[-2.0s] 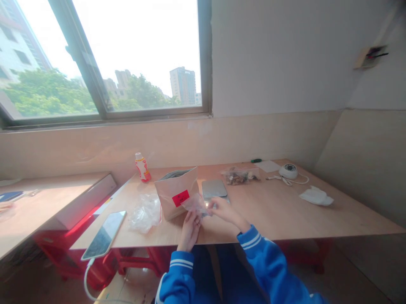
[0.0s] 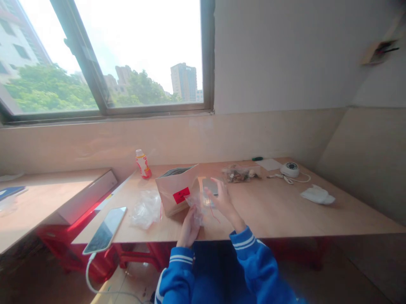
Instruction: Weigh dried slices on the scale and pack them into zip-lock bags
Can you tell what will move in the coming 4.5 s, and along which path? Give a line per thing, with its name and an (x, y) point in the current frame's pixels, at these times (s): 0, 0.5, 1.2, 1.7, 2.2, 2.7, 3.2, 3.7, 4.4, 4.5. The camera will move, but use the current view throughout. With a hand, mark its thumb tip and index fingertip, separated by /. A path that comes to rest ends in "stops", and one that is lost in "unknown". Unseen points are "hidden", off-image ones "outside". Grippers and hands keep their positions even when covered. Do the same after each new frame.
clear zip-lock bag: (202, 209) (206, 218) (141, 207) (145, 210) (146, 210) (149, 206) stops
clear zip-lock bag: (236, 175) (236, 175) (236, 175) (237, 175) (241, 180) (239, 199) (223, 229) (232, 233) (219, 217) (216, 220)
left hand: (197, 207)/(200, 202) (198, 211)/(198, 213) (134, 205)/(131, 206) (155, 210)/(156, 201) (159, 207)/(159, 201) (185, 202)/(197, 208) (213, 217)/(213, 225) (220, 223)/(218, 231) (210, 216)/(212, 215) (208, 218)/(209, 218)
right hand: (207, 188)/(210, 180) (214, 197)/(212, 202) (236, 186)/(235, 186) (239, 178)/(240, 169) (244, 183)/(243, 182) (243, 206)/(245, 208) (220, 219)/(217, 226) (223, 219)/(221, 226) (220, 214)/(213, 212) (215, 221)/(208, 218)

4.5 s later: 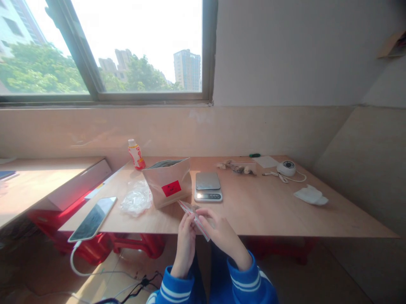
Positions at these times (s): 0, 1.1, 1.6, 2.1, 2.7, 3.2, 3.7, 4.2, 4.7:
clear zip-lock bag: (195, 220) (209, 213) (187, 201) (190, 203) (190, 206) stops
small bunch of dried slices: hidden hidden hidden hidden hidden (192, 202) (188, 161) (165, 161) (162, 164)
left hand: (195, 214)/(196, 213) (196, 223)/(199, 211) (190, 206)/(186, 198) (189, 207)/(188, 201) (189, 207)/(189, 202) (184, 203)/(186, 197) (182, 202)/(185, 199) (183, 203)/(187, 202) (183, 204)/(187, 203)
right hand: (201, 217)/(195, 214) (221, 192)/(220, 197) (195, 201)/(185, 197) (192, 201)/(186, 201) (189, 207)/(179, 200) (193, 200)/(191, 198) (191, 162)/(191, 159) (170, 161)/(165, 161) (165, 168)/(162, 164)

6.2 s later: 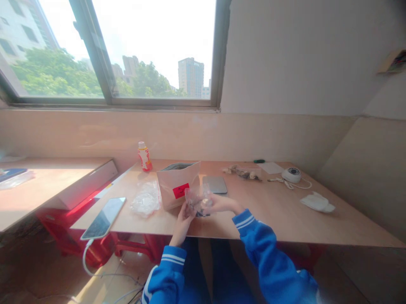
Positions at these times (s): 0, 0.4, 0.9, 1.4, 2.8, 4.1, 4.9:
small bunch of dried slices: hidden (202, 210) (212, 195) (181, 164) hidden hidden hidden

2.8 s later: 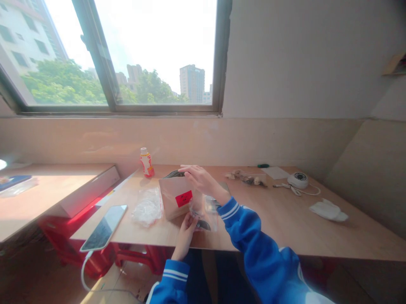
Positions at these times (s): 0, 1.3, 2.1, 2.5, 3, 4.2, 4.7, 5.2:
dark dried slice: (204, 225) (202, 222) (201, 220) (201, 218) (205, 212) (192, 168) (191, 172) hidden
right hand: (188, 174)/(179, 172) (200, 216)/(195, 214) (205, 208)/(204, 210) (202, 217)/(200, 217) (209, 213)/(206, 210) (189, 169)/(181, 162) (195, 170)/(191, 171) (197, 171)/(190, 173)

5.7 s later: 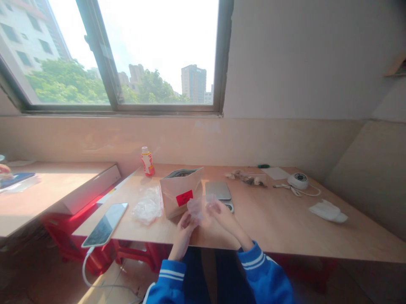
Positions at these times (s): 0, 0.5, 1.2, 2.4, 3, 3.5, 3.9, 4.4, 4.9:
clear zip-lock bag: (202, 213) (205, 218) (191, 226) (147, 203) (149, 204) stops
clear zip-lock bag: (255, 181) (255, 181) (255, 181) (255, 181) (255, 181) (254, 182) (254, 183) (261, 196) (234, 220)
left hand: (198, 220)/(196, 210) (190, 209)/(193, 207) (181, 217)/(181, 220) (143, 200)/(123, 199) (154, 208)/(154, 203) (166, 232)/(169, 228) (195, 236)/(197, 235) (208, 236)/(208, 231) (219, 222)/(218, 220)
right hand: (209, 205)/(209, 204) (211, 203)/(210, 210) (213, 199)/(210, 203) (247, 190)/(246, 186) (247, 189)/(246, 186) (248, 189)/(247, 191) (245, 190)/(245, 190) (274, 189)/(271, 190) (239, 201)/(235, 203)

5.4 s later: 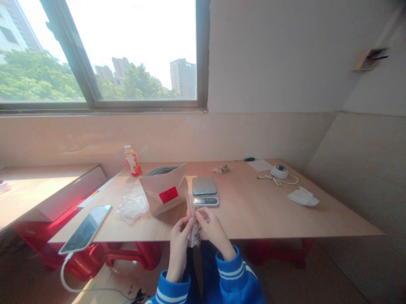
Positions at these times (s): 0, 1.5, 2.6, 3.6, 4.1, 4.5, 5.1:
clear zip-lock bag: (193, 221) (199, 215) (182, 217) (174, 214) (174, 214) (171, 213) (170, 208)
dark curved dried slice: hidden (202, 219) (194, 208) (171, 164) (163, 165) (167, 165) hidden
left hand: (195, 219)/(195, 217) (191, 225)/(193, 211) (183, 224)/(181, 211) (174, 221)/(173, 214) (173, 221)/(175, 213) (171, 222)/(176, 212) (175, 224)/(174, 211)
right hand: (197, 211)/(196, 215) (213, 200)/(210, 204) (182, 215)/(182, 202) (166, 167)/(163, 150) (158, 159)/(157, 158) (167, 159)/(165, 158) (178, 173)/(163, 168)

